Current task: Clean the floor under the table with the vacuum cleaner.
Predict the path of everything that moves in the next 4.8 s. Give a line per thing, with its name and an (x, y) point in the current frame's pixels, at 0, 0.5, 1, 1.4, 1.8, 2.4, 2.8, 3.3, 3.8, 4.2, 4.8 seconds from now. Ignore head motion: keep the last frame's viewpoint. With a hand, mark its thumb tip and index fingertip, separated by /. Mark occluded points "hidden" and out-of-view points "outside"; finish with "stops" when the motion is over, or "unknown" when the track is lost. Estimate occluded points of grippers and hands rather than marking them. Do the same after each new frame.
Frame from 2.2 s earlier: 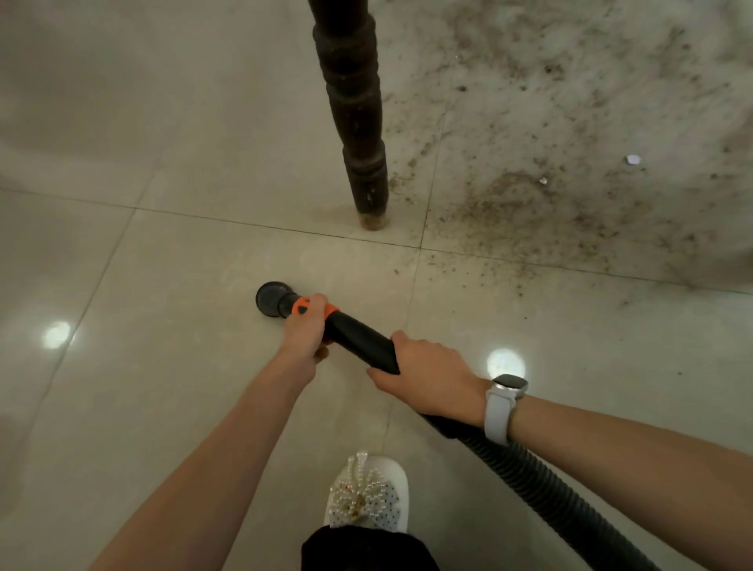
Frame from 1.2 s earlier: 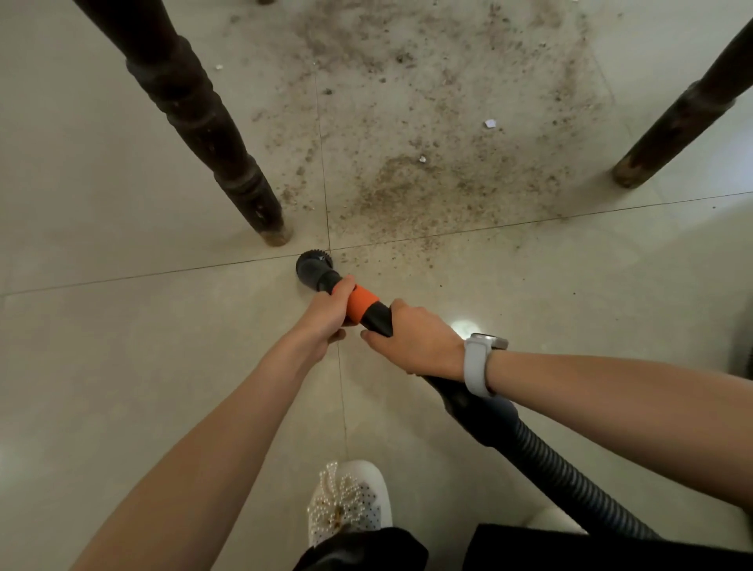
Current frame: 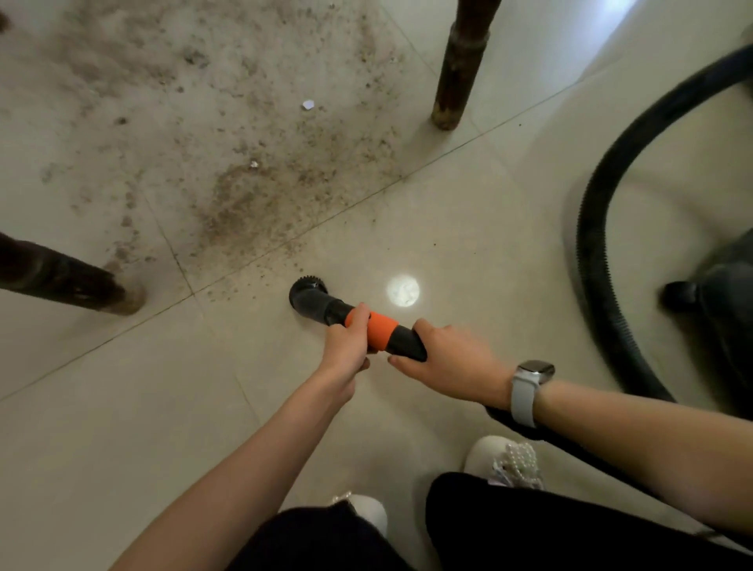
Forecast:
black vacuum hose with orange-trimmed handle and brush nozzle: (404, 341) (425, 340) (321, 362) (293, 333) (363, 317) (451, 353) (505, 340) (540, 319) (602, 302) (553, 281) (520, 278)
left hand: (361, 302)/(363, 320) (384, 296)/(385, 311) (277, 331)/(290, 343) (253, 305)/(262, 318) (323, 281)/(325, 297) (406, 315)/(398, 328) (469, 292)/(455, 308) (519, 266)/(506, 283) (549, 261)/(525, 270) (431, 326)/(411, 285) (409, 327)/(394, 289)
right hand: (388, 352)/(412, 342) (411, 349)/(436, 341) (309, 377)/(337, 364) (279, 347)/(308, 339) (350, 331)/(377, 327) (438, 363)/(460, 364) (492, 348)/(515, 353) (530, 324)/(545, 329) (580, 298)/(591, 324) (536, 281)/(541, 298) (504, 280)/(511, 297)

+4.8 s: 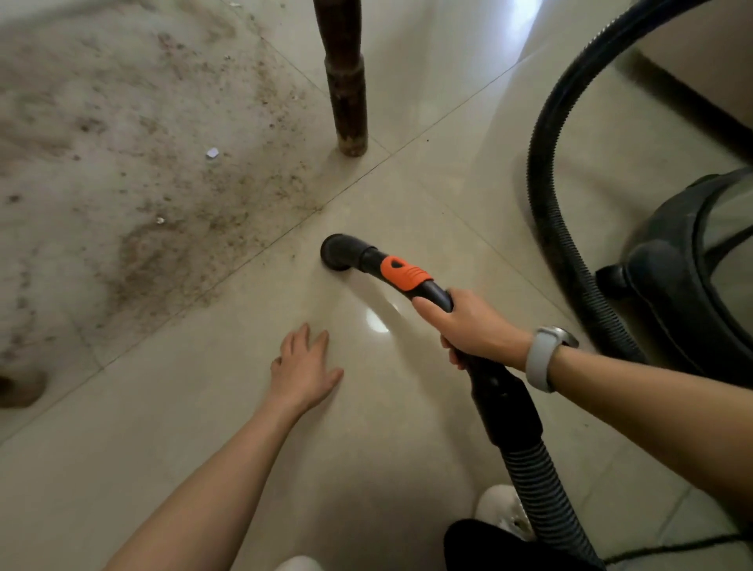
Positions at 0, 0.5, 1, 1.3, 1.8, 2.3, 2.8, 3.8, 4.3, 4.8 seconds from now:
black vacuum hose with orange-trimmed handle and brush nozzle: (431, 293) (387, 301) (404, 239) (388, 254) (335, 288) (284, 315) (222, 352) (99, 403) (160, 363) (201, 365)
left hand: (341, 364)/(322, 326) (309, 395)/(275, 349) (310, 396)/(276, 348) (305, 398)/(276, 348) (279, 410)/(252, 365) (242, 442)/(200, 402) (216, 463)/(167, 425) (210, 465)/(156, 431) (197, 449)/(159, 425) (166, 333)/(170, 337)
right hand: (413, 299)/(428, 314) (369, 309)/(391, 324) (389, 245)/(402, 266) (373, 256)/(389, 281) (321, 293)/(340, 315) (267, 322)/(290, 340) (206, 362)/(233, 377) (86, 419)/(127, 393) (146, 378)/(185, 358) (188, 398)/(215, 378)

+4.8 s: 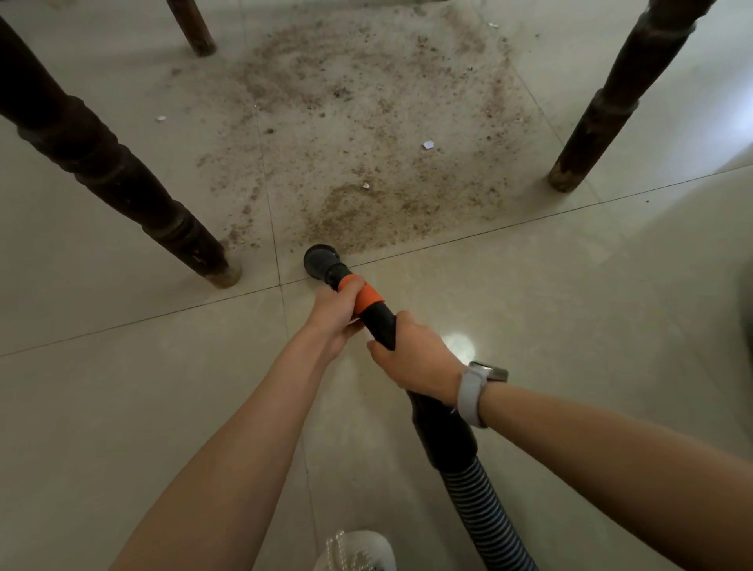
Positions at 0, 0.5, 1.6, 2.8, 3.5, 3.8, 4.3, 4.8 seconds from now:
black vacuum hose with orange-trimmed handle and brush nozzle: (378, 319) (391, 328) (497, 311) (595, 232) (468, 255) (443, 249) (399, 272) (368, 282)
left hand: (362, 280)/(355, 284) (369, 276)/(354, 284) (482, 254)/(453, 258) (486, 240)/(467, 243) (454, 221)/(459, 233) (441, 217)/(446, 225) (389, 240)/(386, 249) (354, 251)/(356, 258)
right hand: (368, 341)/(388, 335) (386, 360)/(401, 357) (488, 333)/(500, 338) (573, 254)/(575, 266) (446, 276)/(451, 287) (419, 266)/(423, 278) (382, 293)/(388, 300) (353, 306)/(361, 310)

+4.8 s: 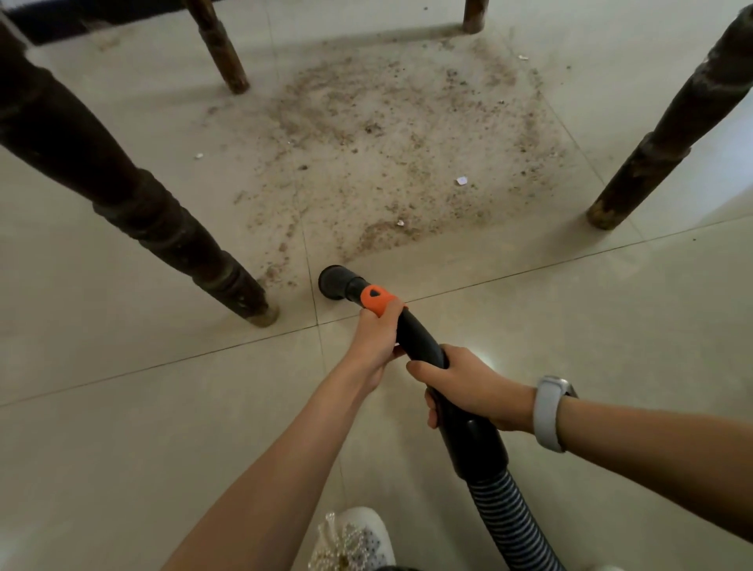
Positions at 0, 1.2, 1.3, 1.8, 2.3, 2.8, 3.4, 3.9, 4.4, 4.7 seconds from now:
black vacuum hose with orange-trimmed handle and brush nozzle: (416, 337) (553, 329) (524, 336) (615, 325) (591, 329) (621, 341) outside (722, 318) outside (740, 324)
left hand: (400, 302)/(400, 307) (537, 284)/(528, 294) (507, 293)/(496, 303) (610, 279)/(612, 293) (581, 291)/(586, 301) (612, 300)/(608, 309) (584, 316)/(584, 317) (592, 316)/(589, 322) (640, 373)/(626, 376) (665, 388)/(627, 376)
right hand: (405, 365)/(412, 368) (535, 351)/(546, 360) (515, 360)/(522, 368) (591, 343)/(605, 353) (573, 353)/(584, 364) (606, 361)/(619, 375) outside (680, 315)/(665, 336) (701, 317)/(686, 348) (705, 305)/(695, 323)

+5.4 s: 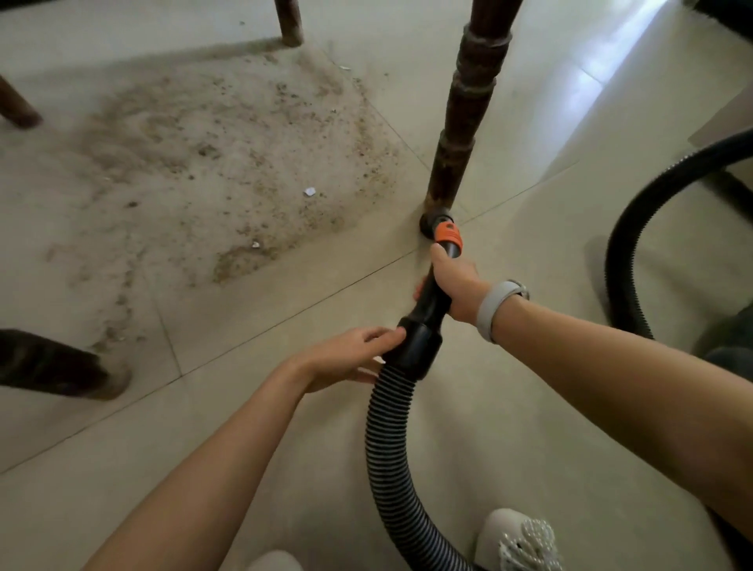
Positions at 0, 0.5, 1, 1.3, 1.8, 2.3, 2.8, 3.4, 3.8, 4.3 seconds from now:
black vacuum hose with orange-trimmed handle and brush nozzle: (444, 261) (236, 275) (188, 284) (195, 292) (138, 316) (201, 315) (234, 307) (162, 326) (206, 328) (210, 333)
left hand: (409, 329)/(410, 338) (189, 293)/(221, 296) (144, 271)/(167, 280) (151, 269)/(167, 288) (96, 294)/(97, 306) (163, 298)/(163, 314) (197, 291)/(198, 306) (129, 300)/(132, 315) (173, 301)/(173, 316) (191, 305)/(196, 320)
right hand: (429, 251)/(432, 269) (222, 284)/(242, 300) (170, 302)/(187, 287) (186, 318)/(195, 305) (157, 345)/(157, 334) (212, 340)/(211, 330) (240, 335)/(243, 328) (168, 354)/(180, 336) (209, 352)/(219, 332) (213, 363)/(219, 351)

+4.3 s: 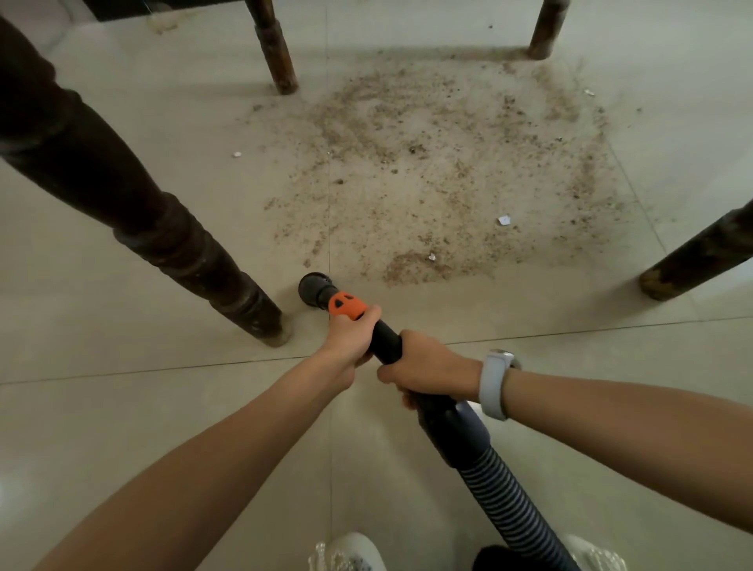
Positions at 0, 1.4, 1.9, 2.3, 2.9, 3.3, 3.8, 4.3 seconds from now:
black vacuum hose with orange-trimmed handle and brush nozzle: (385, 341) (425, 347) (487, 348) (528, 377) (485, 318) (569, 350) (511, 354) (657, 372)
left hand: (376, 306)/(373, 320) (420, 314)/(407, 331) (485, 308)/(458, 320) (513, 323)/(489, 335) (473, 279)/(467, 294) (558, 303)/(553, 317) (494, 313)/(497, 324) (662, 327)/(600, 319)
right hand: (382, 375)/(391, 367) (419, 371)/(426, 361) (476, 360)/(490, 360) (515, 390)/(532, 393) (481, 334)/(494, 334) (562, 366)/(570, 367) (510, 373)/(519, 373) (646, 386)/(662, 395)

